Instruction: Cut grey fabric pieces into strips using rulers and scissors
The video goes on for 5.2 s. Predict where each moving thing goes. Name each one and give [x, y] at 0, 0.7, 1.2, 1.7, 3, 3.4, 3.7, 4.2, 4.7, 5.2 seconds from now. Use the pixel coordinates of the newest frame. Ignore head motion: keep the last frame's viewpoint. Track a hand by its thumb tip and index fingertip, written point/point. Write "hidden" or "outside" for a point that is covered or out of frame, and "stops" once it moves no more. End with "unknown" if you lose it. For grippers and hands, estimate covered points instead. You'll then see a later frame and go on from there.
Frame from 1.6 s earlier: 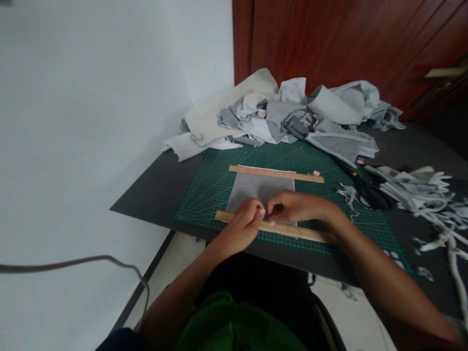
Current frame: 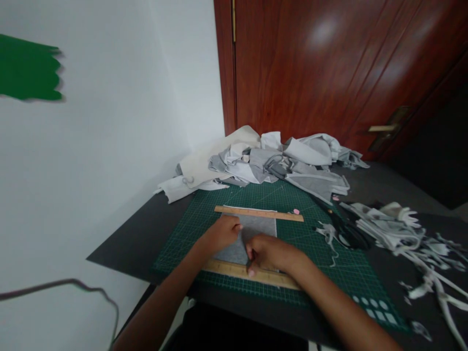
left hand: [240, 227]/[237, 235] [258, 218]/[256, 223] [261, 228]/[261, 215] [266, 232]/[262, 215] [264, 227]/[257, 222] [268, 231]/[262, 213] stops
right hand: [248, 280]/[250, 265] [247, 278]/[250, 265] [251, 279]/[252, 271] [254, 279]/[255, 273] [255, 279]/[256, 273] [255, 280]/[256, 272] [254, 281]/[256, 273] [251, 281]/[253, 270] stops

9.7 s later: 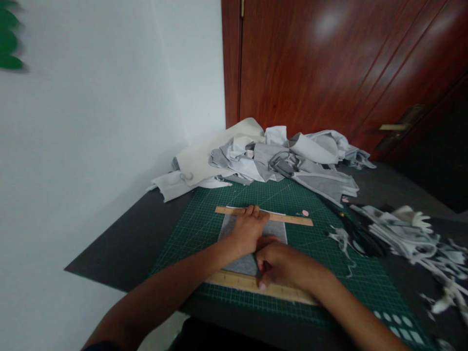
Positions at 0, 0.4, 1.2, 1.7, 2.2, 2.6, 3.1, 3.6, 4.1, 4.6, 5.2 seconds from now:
right hand: [258, 293]/[264, 280] [258, 292]/[264, 281] [259, 293]/[263, 281] [258, 292]/[264, 280] [258, 292]/[263, 280] [259, 293]/[262, 280] [258, 293]/[263, 280] [261, 295]/[264, 281] [260, 295]/[264, 282] [257, 290]/[265, 276] [272, 266]/[274, 265]

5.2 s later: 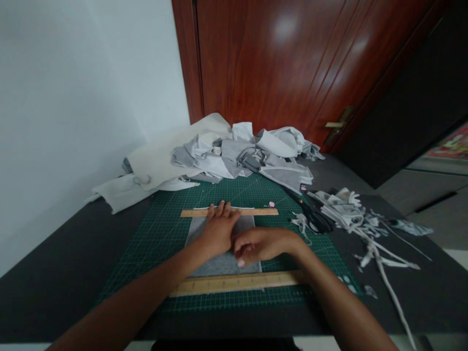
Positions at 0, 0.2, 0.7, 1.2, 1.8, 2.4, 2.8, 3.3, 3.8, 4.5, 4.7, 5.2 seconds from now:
black scissors: [311, 214] [311, 214] [312, 213] [313, 198] [324, 215] stops
left hand: [239, 232]/[239, 213] [248, 233]/[240, 213] stops
right hand: [241, 265]/[244, 263] [277, 205]/[280, 211] [302, 205]/[301, 203] [313, 193]/[312, 193] [255, 214]/[253, 214] [258, 217]/[257, 215] [263, 219]/[262, 215] [267, 220]/[267, 215] [273, 222]/[275, 213] stops

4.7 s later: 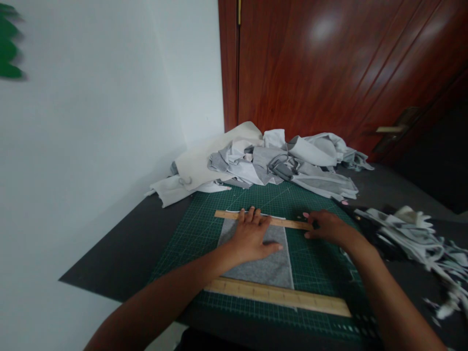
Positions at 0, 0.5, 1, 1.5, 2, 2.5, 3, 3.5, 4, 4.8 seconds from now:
pink tailor's chalk: [306, 214] [306, 214] [306, 214] [306, 214] [306, 214] [306, 214] [306, 214] [306, 214] [306, 214] [300, 207]
left hand: [282, 248]/[271, 218] [283, 249]/[271, 217] [283, 249]/[271, 217] [282, 248]/[271, 217] [275, 246]/[272, 218] [275, 244]/[273, 217] [280, 243]/[273, 217] [282, 243]/[275, 219] [279, 242]/[274, 220] [281, 243]/[275, 228]
right hand: [308, 234]/[309, 227] [308, 235]/[308, 225] [308, 235]/[308, 225] [306, 224]/[305, 215] [273, 272]/[271, 267] [269, 293]/[268, 287] [271, 296]/[269, 290] [271, 296]/[268, 289] [268, 299]/[265, 286] [297, 208]/[298, 217]

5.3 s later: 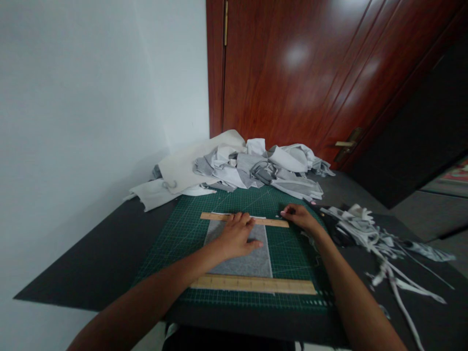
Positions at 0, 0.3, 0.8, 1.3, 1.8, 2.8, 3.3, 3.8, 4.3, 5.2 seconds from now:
pink tailor's chalk: [282, 213] [287, 206] [270, 201] [246, 214] [246, 215] [247, 215] [260, 213] [253, 214] [244, 214] [265, 215]
left hand: [262, 245]/[256, 224] [262, 246]/[254, 221] [263, 249]/[255, 222] [264, 252]/[256, 220] [265, 254]/[256, 219] [265, 258]/[255, 219] stops
right hand: [282, 213]/[284, 215] [285, 205]/[290, 208] [268, 202]/[272, 203] [249, 217]/[246, 217] [249, 215]/[245, 216] [252, 215]/[250, 219] [259, 215]/[261, 218] [256, 216]/[252, 218] [247, 215]/[243, 218] [268, 212]/[266, 217]

